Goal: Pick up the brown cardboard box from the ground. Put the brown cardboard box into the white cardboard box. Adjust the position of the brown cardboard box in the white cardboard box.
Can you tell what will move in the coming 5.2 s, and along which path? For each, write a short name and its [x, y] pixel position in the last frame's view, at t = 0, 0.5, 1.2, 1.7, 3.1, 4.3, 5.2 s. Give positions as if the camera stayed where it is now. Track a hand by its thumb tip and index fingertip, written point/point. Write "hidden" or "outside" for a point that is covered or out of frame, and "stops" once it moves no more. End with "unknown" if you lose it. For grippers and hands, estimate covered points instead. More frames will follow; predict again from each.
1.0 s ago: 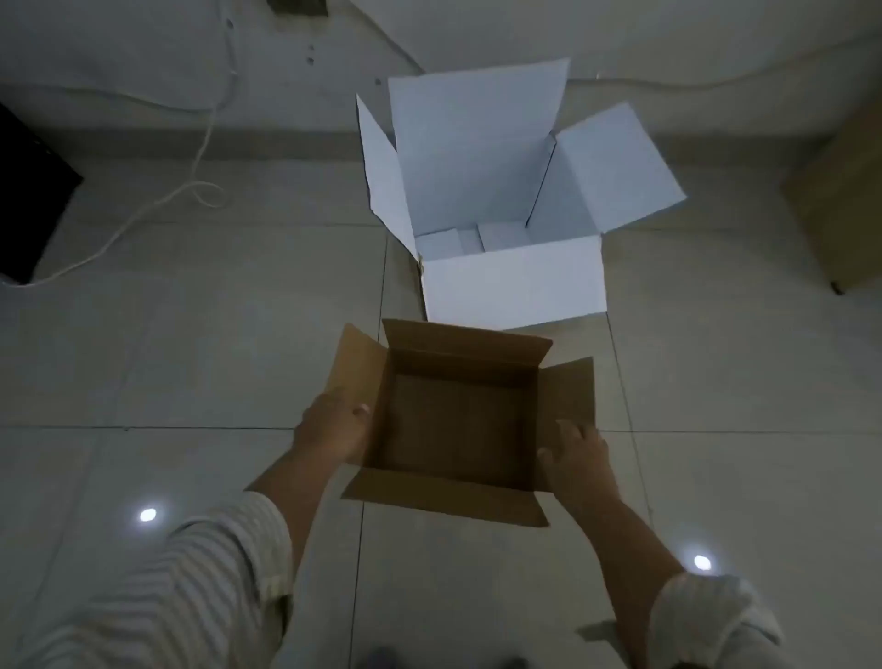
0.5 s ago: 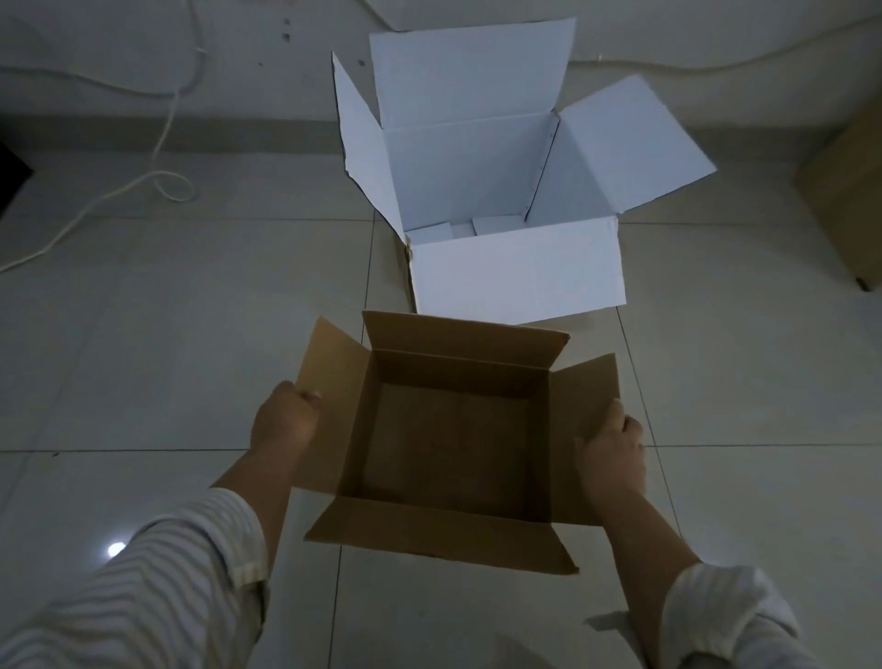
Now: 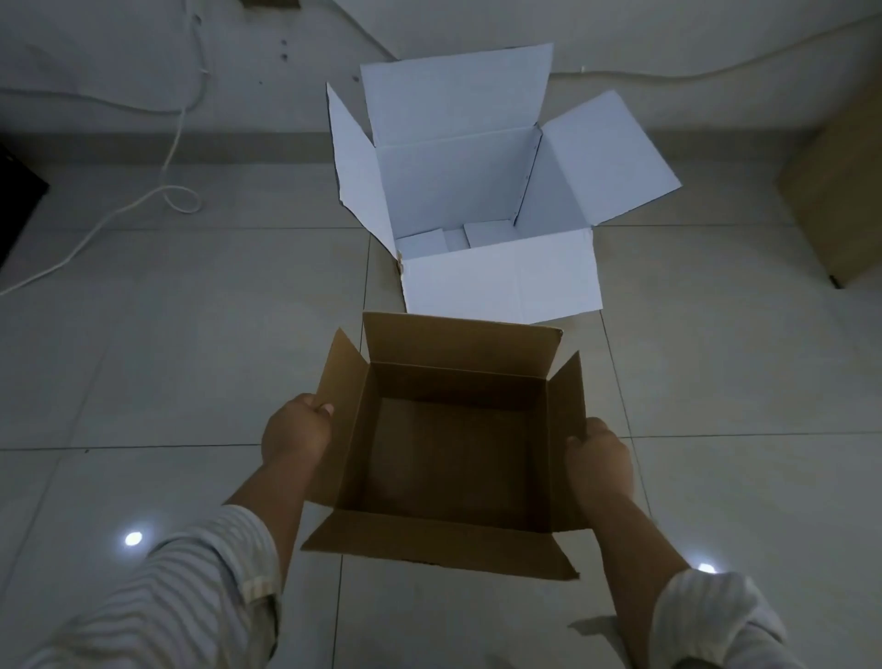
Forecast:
brown cardboard box: [451, 444] [533, 354] [555, 75] [520, 86] [488, 202] [552, 201] [616, 195]
white cardboard box: [477, 200] [477, 200] [477, 200] [477, 200] [477, 200] [528, 227] [585, 218]
left hand: [325, 401]/[311, 396] [324, 298]/[308, 303] [385, 55]/[377, 89] [394, 40]/[373, 50] [429, 228]/[417, 203] [518, 238]/[485, 243] [592, 232]/[557, 228]
right hand: [577, 438]/[578, 435] [742, 309]/[727, 315] [711, 14]/[699, 31] [627, 39]/[620, 49] [548, 201]/[544, 187] [601, 251]/[606, 252] [660, 271]/[656, 252]

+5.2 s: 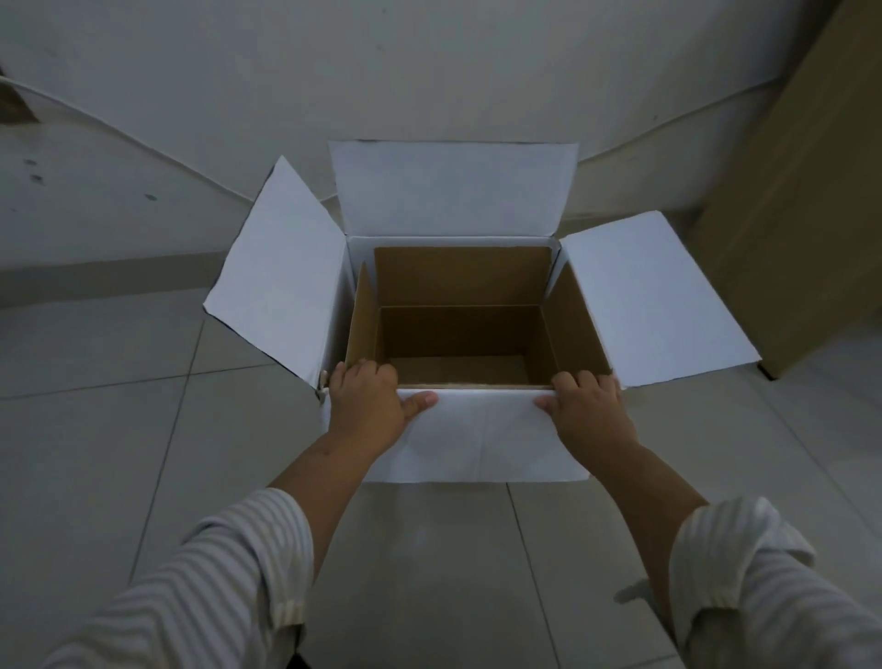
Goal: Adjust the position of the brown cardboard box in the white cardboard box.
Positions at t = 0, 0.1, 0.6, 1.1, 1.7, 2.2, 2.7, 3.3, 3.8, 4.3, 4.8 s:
brown cardboard box: [463, 328] [479, 322] [518, 320] [605, 311] [638, 283] [669, 249] [669, 225] [667, 210] [666, 203] [672, 204] [666, 197]
white cardboard box: [464, 334] [485, 327] [543, 328] [648, 320] [681, 288] [712, 247] [708, 221] [703, 205] [699, 197] [705, 202] [699, 189]
left hand: [433, 390]/[391, 382] [452, 383]/[410, 375] [487, 374]/[442, 373] [579, 360]/[532, 359] [622, 329]/[575, 330] [659, 292]/[614, 295] [668, 264]/[627, 271] [662, 249]/[631, 250] [659, 241]/[629, 241] [650, 251]/[637, 246] [643, 247]/[632, 242]
right hand: [546, 428]/[536, 398] [559, 416]/[554, 389] [581, 383]/[596, 369] [668, 373]/[678, 360] [701, 340]/[713, 330] [726, 301]/[725, 289] [726, 272]/[725, 261] [723, 252]/[723, 241] [718, 244]/[718, 233] [729, 246]/[724, 232] [720, 244]/[717, 227]

